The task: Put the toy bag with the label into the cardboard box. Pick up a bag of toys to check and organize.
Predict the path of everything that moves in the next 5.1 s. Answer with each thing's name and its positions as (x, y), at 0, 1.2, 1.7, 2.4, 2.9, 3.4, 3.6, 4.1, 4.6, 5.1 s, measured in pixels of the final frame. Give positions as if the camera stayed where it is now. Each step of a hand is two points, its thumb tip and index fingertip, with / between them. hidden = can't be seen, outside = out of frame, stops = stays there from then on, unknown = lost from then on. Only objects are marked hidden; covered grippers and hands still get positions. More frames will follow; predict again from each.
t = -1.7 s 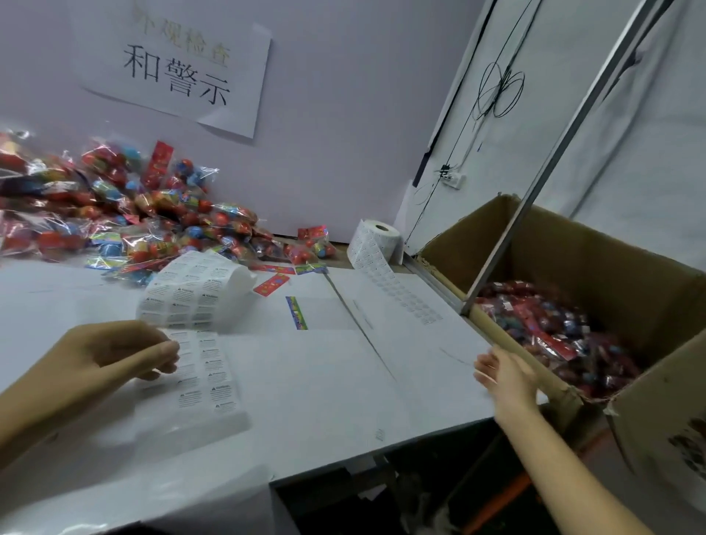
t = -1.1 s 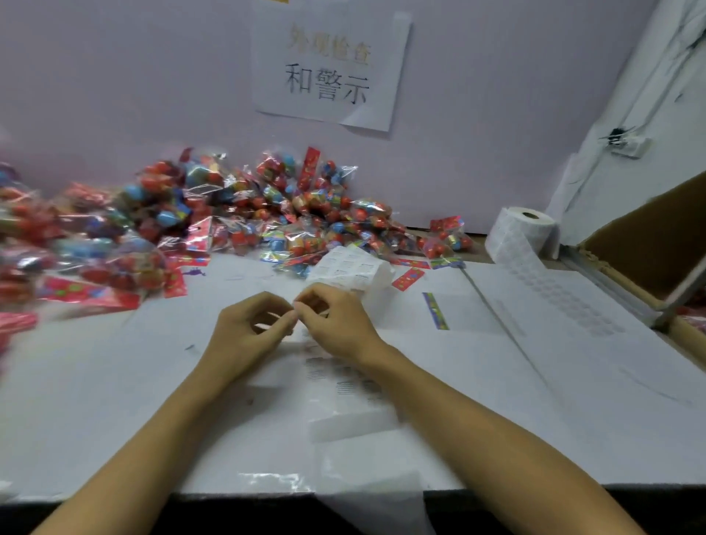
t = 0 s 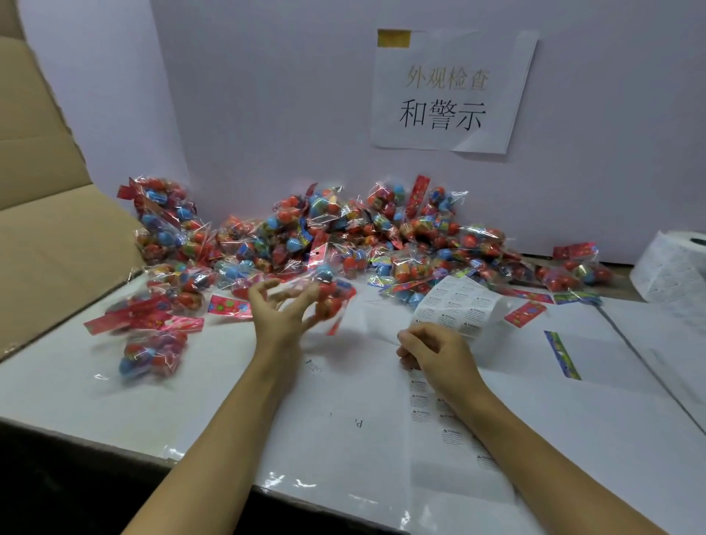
clear bag of toy eggs with red header: (325, 297) (390, 352) (393, 342) (401, 340) (388, 326) (382, 326) (390, 324) (424, 306) (410, 310) (370, 305)
strip of white warning labels: (441, 392) (448, 405) stops
left hand: (321, 288)/(285, 279) (391, 330)/(393, 329) (374, 306)/(388, 319) (398, 321)/(395, 331) (366, 302)/(379, 316) (351, 299)/(370, 311) (357, 294)/(385, 314) (388, 320)/(390, 316) (405, 338)/(394, 313) (391, 334)/(378, 315)
right hand: (399, 332)/(398, 343) (397, 328)/(389, 339) (411, 315)/(401, 331) (426, 301)/(412, 319) (405, 317)/(396, 335) (401, 322)/(402, 327) (405, 324)/(420, 328) (407, 327)/(416, 313) (425, 302)/(397, 305) (406, 319)/(405, 310)

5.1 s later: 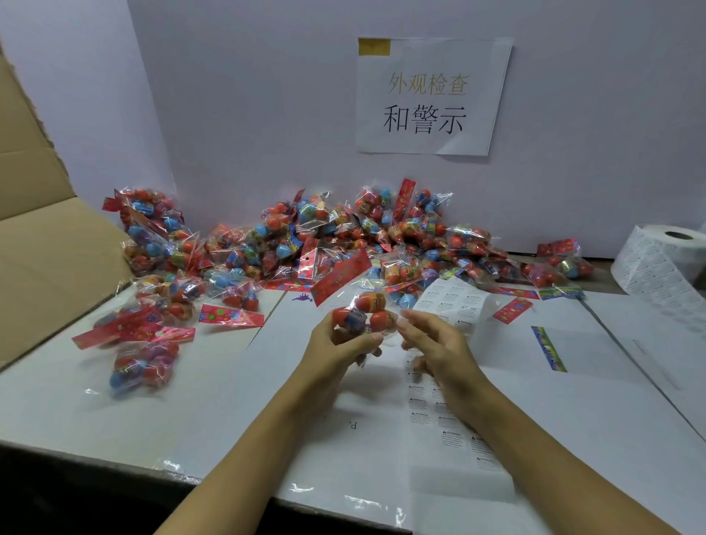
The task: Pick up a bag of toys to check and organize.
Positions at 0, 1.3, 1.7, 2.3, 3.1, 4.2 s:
clear bag of toy eggs with red header: (360, 308) (386, 296) (389, 291) (390, 287) (400, 331) (392, 349)
left hand: (382, 336)/(369, 318) (385, 322)/(387, 313) (376, 316)/(388, 305) (362, 306)/(379, 297) (373, 312)/(383, 335) (394, 340)/(380, 318)
right hand: (397, 321)/(395, 311) (395, 322)/(397, 348) (404, 314)/(393, 333) (417, 302)/(388, 317) (417, 313)/(407, 325) (401, 326)/(397, 336)

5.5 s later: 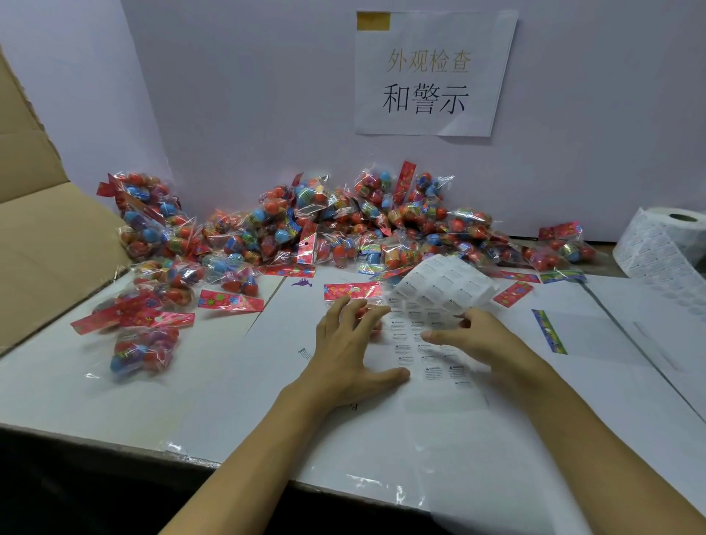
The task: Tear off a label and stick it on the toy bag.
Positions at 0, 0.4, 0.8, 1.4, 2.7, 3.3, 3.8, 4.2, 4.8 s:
clear bag of toy eggs with red header: (362, 310) (357, 309) (359, 312) (342, 303) (342, 303) (342, 303) (342, 303) (342, 303) (358, 308)
strip of white warning labels: (432, 355) (428, 349) (431, 346) (416, 346) (415, 351) (418, 377) stops
small white warning label: hidden hidden hidden (409, 320) (422, 310) (395, 315) (393, 313) (397, 318) (441, 247)
left hand: (408, 370)/(389, 303) (410, 371)/(389, 303) (390, 334)/(374, 305) (389, 334)/(389, 324) (395, 342)/(393, 334) (383, 309)/(402, 328) (385, 307)/(403, 326) (385, 308)/(403, 327) (358, 323)/(351, 309)
right hand: (420, 335)/(430, 310) (419, 354)/(428, 321) (409, 342)/(414, 339) (409, 325)/(415, 313) (423, 310)/(427, 314) (402, 321)/(408, 320) (387, 329)/(397, 321) (398, 328)/(404, 328) (410, 310)/(444, 251)

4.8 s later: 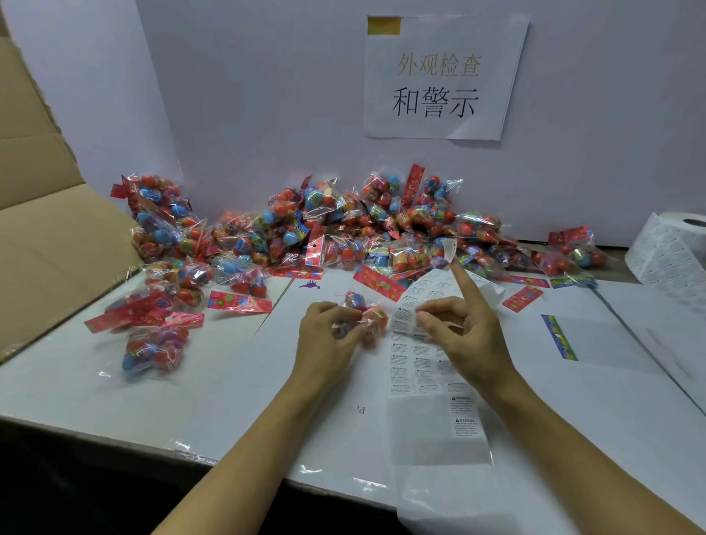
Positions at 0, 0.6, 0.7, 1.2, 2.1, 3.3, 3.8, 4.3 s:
clear bag of toy eggs with red header: (365, 311) (416, 307) (409, 314) (395, 326) (386, 291) (385, 289) (380, 287) (389, 288)
small white warning label: (450, 250) (493, 241) (483, 243) (478, 244) (411, 315) (400, 320) stops
left hand: (365, 326)/(359, 312) (388, 311)/(381, 293) (388, 303)/(390, 303) (381, 301)/(384, 313) (398, 324)/(386, 278) (394, 322)/(383, 288) (391, 317)/(381, 286) (398, 320)/(385, 285)
right hand: (418, 314)/(453, 255) (425, 304)/(483, 247) (420, 311)/(474, 250) (407, 316)/(470, 251) (412, 312)/(418, 320) (403, 319)/(409, 323) (424, 303)/(427, 307) (406, 311)/(409, 319)

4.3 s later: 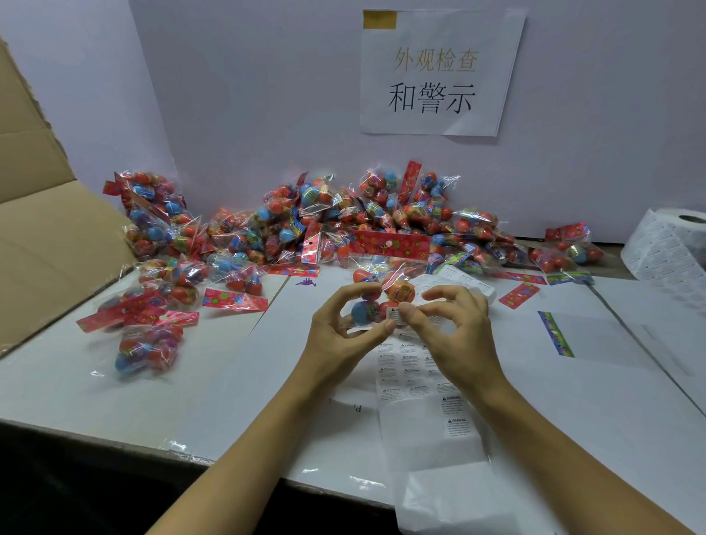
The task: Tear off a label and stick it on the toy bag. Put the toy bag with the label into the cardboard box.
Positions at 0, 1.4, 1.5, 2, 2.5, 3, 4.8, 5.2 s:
clear bag of toy eggs with red header: (385, 286) (379, 286) (379, 285) (388, 288) (378, 292) (386, 321) hidden hidden
strip of white warning labels: (420, 383) (420, 383) (420, 383) (420, 383) (420, 383) (420, 383) (420, 383) (433, 395)
small white warning label: (395, 314) (389, 314) (389, 314) (398, 320) (391, 322) (405, 351) hidden hidden
left hand: (395, 318)/(382, 282) (375, 300)/(374, 285) (377, 302)/(376, 285) (392, 321)/(386, 288) (370, 286)/(342, 258) (374, 300)/(383, 302) (417, 334)/(419, 319) (382, 336)/(381, 334)
right hand: (403, 308)/(405, 317) (396, 324)/(397, 319) (398, 323)/(398, 320) (404, 309)/(404, 323) (397, 322)/(402, 322) (406, 312)/(402, 311) (508, 332)/(506, 336) (393, 344)/(388, 335)

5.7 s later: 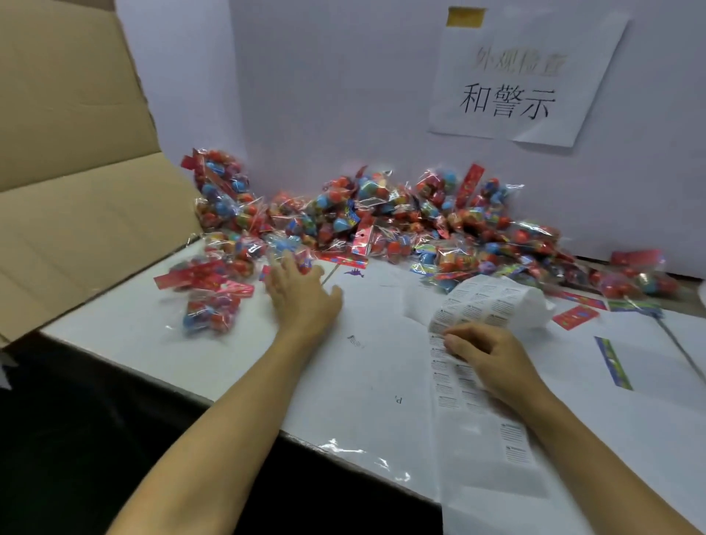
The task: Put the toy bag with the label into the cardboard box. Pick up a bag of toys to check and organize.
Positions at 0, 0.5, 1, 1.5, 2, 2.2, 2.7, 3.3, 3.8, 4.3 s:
clear bag of toy eggs with red header: (289, 254) (353, 286) (392, 309) (444, 335) (452, 330) (452, 340) (455, 345) (485, 315) (463, 285) (460, 286)
strip of white warning labels: (469, 384) (471, 382) (494, 368) (503, 402) stops
left hand: (338, 286)/(323, 273) (345, 298)/(347, 301) (378, 265)/(379, 282) (428, 277)/(426, 297) (444, 308)/(449, 316) (446, 310)/(452, 329) (443, 320)/(455, 327) (470, 342)/(470, 343) (451, 313)/(456, 319) (452, 318)/(451, 297)
right hand: (444, 340)/(440, 337) (451, 334)/(446, 334) (478, 312)/(479, 310) (460, 326)/(446, 326) (467, 318)/(454, 327) (459, 318)/(446, 339) (451, 323)/(448, 333) (495, 292)/(466, 312) (461, 316)/(448, 330) (461, 321)/(446, 336)

